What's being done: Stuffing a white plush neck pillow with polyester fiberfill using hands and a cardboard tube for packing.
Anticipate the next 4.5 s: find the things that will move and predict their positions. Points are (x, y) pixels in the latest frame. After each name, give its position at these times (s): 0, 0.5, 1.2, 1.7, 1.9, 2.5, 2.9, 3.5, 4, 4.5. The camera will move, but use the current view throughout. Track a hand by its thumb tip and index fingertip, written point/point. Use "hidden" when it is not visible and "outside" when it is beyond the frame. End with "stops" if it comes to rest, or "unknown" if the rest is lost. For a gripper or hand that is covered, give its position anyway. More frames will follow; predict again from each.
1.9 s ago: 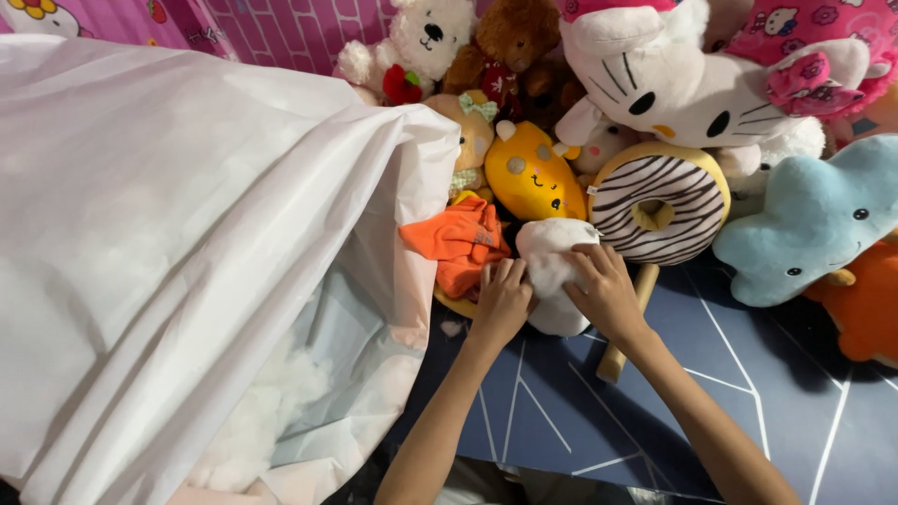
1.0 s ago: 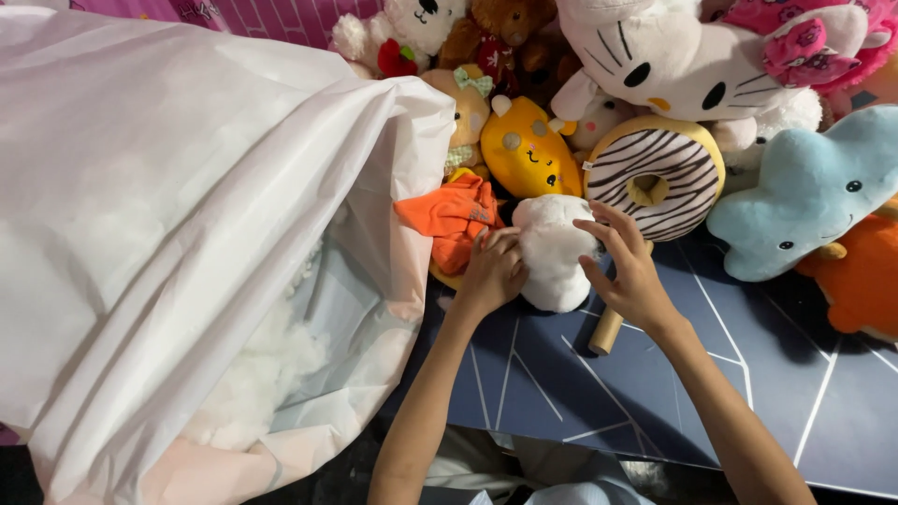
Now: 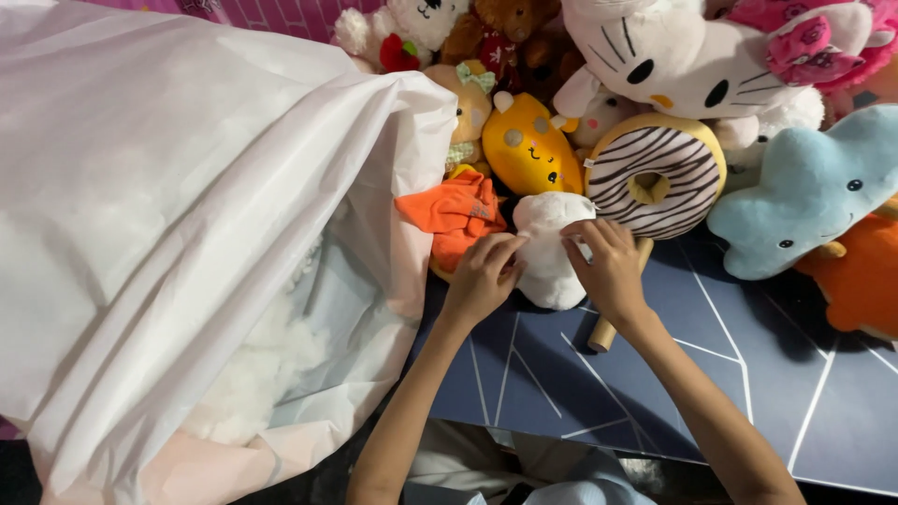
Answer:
white and black panda plush: (553, 250) (560, 247) (560, 243) (565, 250) (569, 250) (573, 251) stops
wad of white fiberfill: (549, 251) (556, 256) (554, 253) (570, 255) hidden hidden hidden hidden hidden hidden
left hand: (524, 262)/(527, 240) (551, 246)/(546, 247) (538, 258)/(537, 261) (566, 256)/(544, 268) (560, 263)/(560, 247) (559, 249)/(547, 185) (536, 233)/(566, 202) (564, 249)/(570, 196) (565, 248)/(571, 203) (572, 242)/(570, 190)
right hand: (563, 239)/(559, 232) (545, 279)/(562, 258) (548, 284)/(559, 245) (559, 275)/(580, 259) (582, 261)/(586, 244) (578, 242)/(577, 196) (572, 258)/(576, 207) (595, 251)/(577, 202) (608, 244)/(596, 218) (626, 254)/(620, 222)

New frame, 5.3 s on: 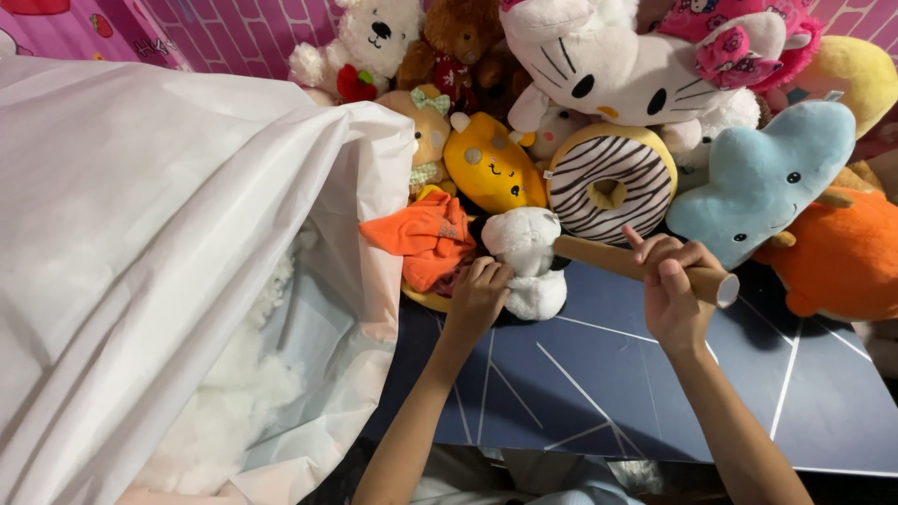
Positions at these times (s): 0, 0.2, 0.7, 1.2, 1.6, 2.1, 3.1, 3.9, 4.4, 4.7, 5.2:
brown cardboard tube: (643, 268) (568, 273) (553, 279) (536, 278) (589, 282) (532, 280) (545, 270) (560, 287) (557, 278) (591, 291) (578, 300)
left hand: (505, 280)/(510, 274) (505, 276)/(507, 279) (499, 268)/(484, 266) (494, 272)/(491, 268) (495, 261)/(487, 261) (487, 261)/(488, 261) (488, 267)/(491, 247) (512, 238)/(510, 234) (510, 242)/(510, 239) (510, 239)/(510, 234) (525, 239)/(534, 206)
right hand: (665, 262)/(671, 281) (563, 269)/(572, 283) (552, 279)/(547, 283) (526, 277)/(520, 271) (597, 283)/(588, 274) (522, 277)/(519, 274) (537, 268)/(532, 262) (556, 295)/(553, 287) (545, 279)/(541, 269) (594, 300)/(589, 301) (573, 307)/(571, 299)

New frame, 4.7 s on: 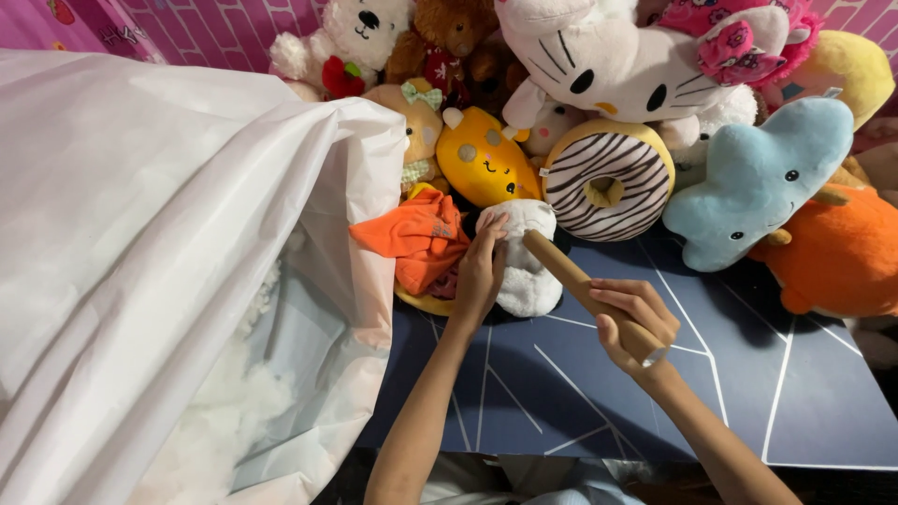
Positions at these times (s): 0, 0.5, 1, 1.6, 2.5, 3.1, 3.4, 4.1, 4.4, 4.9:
white and black panda plush: (523, 258) (524, 258) (524, 257) (518, 258) (522, 258) (514, 257) (522, 263) (527, 262) (529, 258) (552, 266)
brown cardboard tube: (593, 297) (580, 307) (567, 291) (576, 315) (590, 303) (555, 295) (577, 310) (605, 286) (676, 250) (675, 247)
left hand: (507, 242)/(508, 236) (522, 241)/(532, 208) (524, 231)/(537, 215) (520, 229)/(532, 216) (520, 233)/(534, 214) (513, 231)/(527, 209) (497, 227)/(513, 201) (509, 245)/(525, 213) (503, 254)/(523, 217) (530, 264)/(535, 213)
right hand: (600, 309)/(593, 308) (577, 316)/(574, 307) (564, 302)/(559, 293) (582, 333)/(571, 324) (595, 317)/(587, 304) (548, 300)/(544, 292) (579, 321)/(572, 309) (630, 289)/(615, 281) (732, 251)/(711, 246) (732, 249)/(712, 245)

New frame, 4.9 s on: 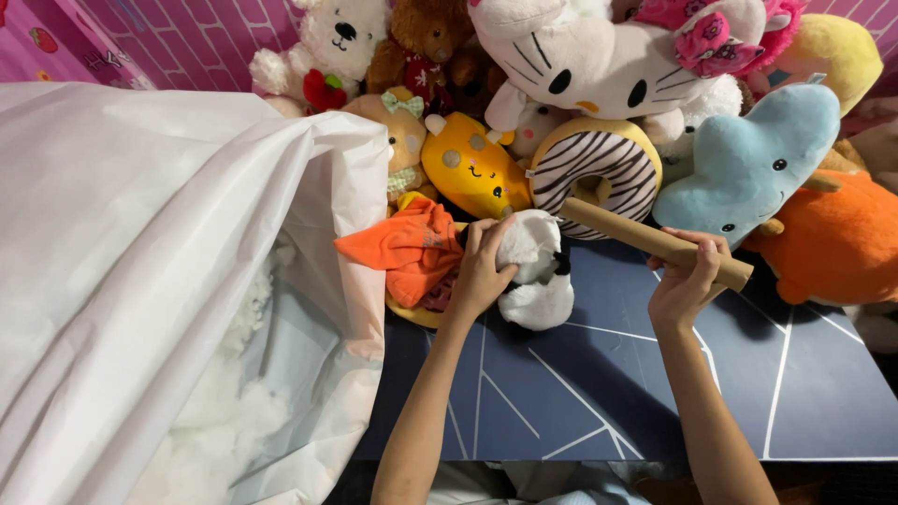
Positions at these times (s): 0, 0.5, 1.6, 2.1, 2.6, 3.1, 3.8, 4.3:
white and black panda plush: (535, 268) (501, 243) (521, 285) (507, 286) (512, 293) (508, 290) (487, 290) (480, 287)
brown cardboard tube: (654, 243) (669, 238) (616, 252) (599, 260) (552, 275) (527, 282) stops
left hand: (513, 267)/(514, 217) (500, 247)/(478, 209) (544, 282)/(493, 238) (511, 252)/(504, 234) (497, 269)/(489, 264) (497, 275)/(480, 242) (427, 236)/(464, 237) (236, 427)/(221, 365)
right hand: (709, 242)/(690, 239) (735, 238)/(703, 235) (664, 231)/(641, 243) (601, 256)/(602, 251) (579, 296)/(542, 290) (499, 251)/(500, 228) (493, 243)/(488, 218) (359, 319)/(346, 300)

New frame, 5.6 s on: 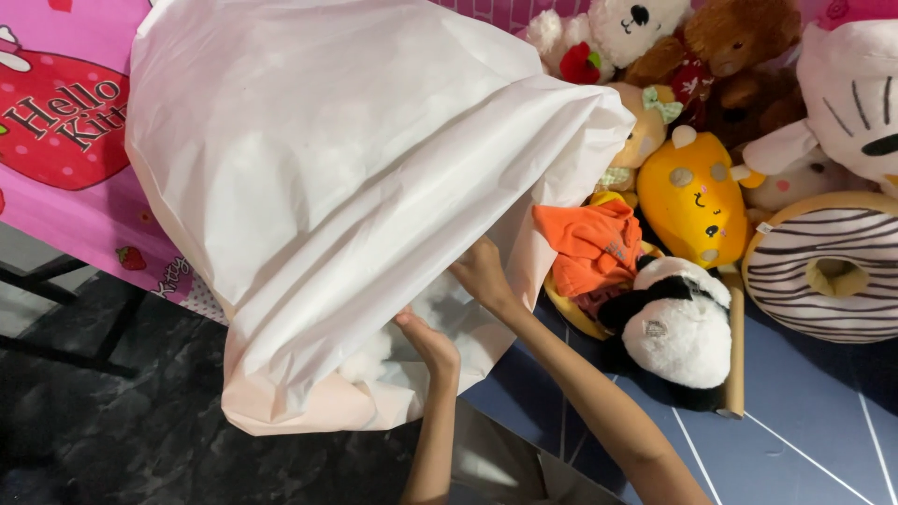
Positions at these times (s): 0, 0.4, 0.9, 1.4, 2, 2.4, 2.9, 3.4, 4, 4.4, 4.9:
white and black panda plush: (673, 330) (673, 330) (673, 330) (673, 330) (673, 330) (693, 344) (700, 341) (689, 339) stops
tuft of white fiberfill: hidden (489, 282) (481, 283) (512, 288) (746, 280) (701, 294) (722, 300) (699, 290) hidden hidden hidden
left hand: (394, 307)/(382, 281) (431, 293)/(427, 261) (427, 299)/(429, 268) (435, 305)/(435, 265) (672, 292)/(660, 272) (687, 314)/(691, 282) (696, 300)/(697, 303) (698, 299)/(699, 306) (700, 303)/(704, 290) (697, 304)/(684, 289) (680, 291)/(671, 285)
right hand: (436, 264)/(451, 224) (516, 299)/(495, 273) (483, 307)/(469, 270) (516, 303)/(508, 280) (778, 281)/(760, 265) (709, 319)/(714, 290) (725, 310)/(730, 289) (711, 299)/(719, 276) (702, 301)/(709, 276) (701, 295)/(709, 280) (704, 299)/(716, 283)

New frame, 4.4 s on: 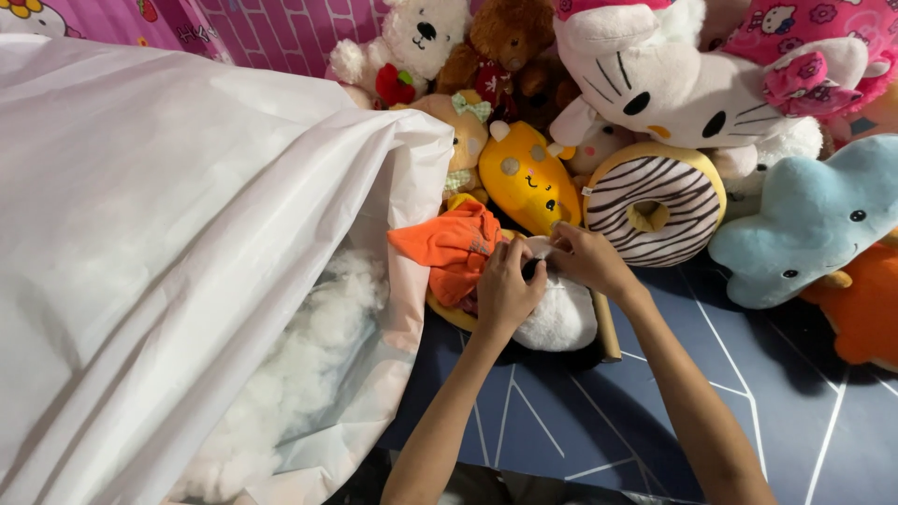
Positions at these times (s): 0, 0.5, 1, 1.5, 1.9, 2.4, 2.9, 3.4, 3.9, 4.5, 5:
white and black panda plush: (553, 302) (549, 298) (544, 294) (544, 294) (544, 294) (544, 294) (544, 294) (544, 294) (570, 300) stops
handful of white fiberfill: hidden hidden hidden hidden (329, 314) (337, 314) (369, 280) (514, 228) (591, 259) (572, 254) (591, 265)
left hand: (543, 267)/(528, 258) (527, 261)/(519, 258) (494, 259)/(489, 247) (280, 335)/(295, 317) (282, 339)/(285, 320) (273, 340)/(273, 331) (283, 333)/(283, 318) (410, 294)/(394, 269) (566, 272)/(546, 254) (561, 256)/(563, 246) (565, 270)/(559, 252)
right hand: (550, 256)/(552, 241) (550, 260)/(553, 243) (543, 246)/(536, 234) (326, 318)/(332, 253) (324, 341)/(322, 295) (343, 330)/(337, 300) (389, 292)/(368, 251) (517, 241)/(517, 201) (594, 281)/(596, 235) (584, 261)/(576, 243) (595, 278)/(591, 261)

